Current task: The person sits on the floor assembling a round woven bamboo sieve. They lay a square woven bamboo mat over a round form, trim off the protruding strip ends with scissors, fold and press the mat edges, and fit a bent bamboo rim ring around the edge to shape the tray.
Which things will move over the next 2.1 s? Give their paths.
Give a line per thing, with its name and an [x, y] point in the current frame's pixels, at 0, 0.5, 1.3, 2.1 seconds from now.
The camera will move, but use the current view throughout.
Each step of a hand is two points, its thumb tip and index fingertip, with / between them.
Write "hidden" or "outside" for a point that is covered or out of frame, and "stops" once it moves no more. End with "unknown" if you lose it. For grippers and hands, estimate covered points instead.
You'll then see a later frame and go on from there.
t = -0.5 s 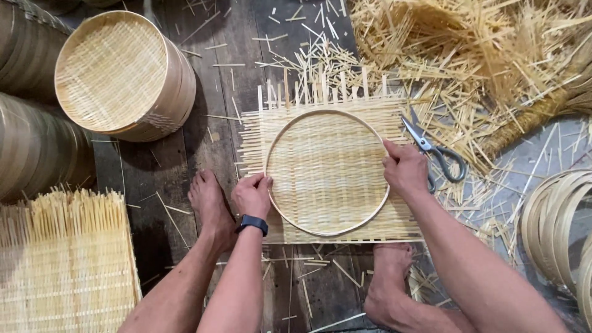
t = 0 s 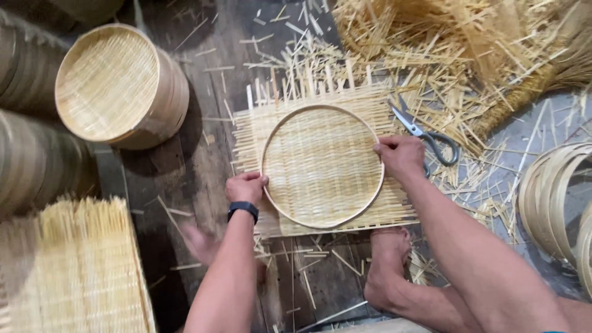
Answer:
round bamboo rim ring: [323, 166] [325, 165] [335, 158] [338, 157]
left hand: [264, 177]/[257, 174] [269, 179]/[264, 176] [294, 121]/[286, 108] [313, 107]/[309, 102]
right hand: [376, 146]/[380, 140] [378, 148]/[384, 143] [328, 205]/[329, 155] [320, 216]/[318, 170]

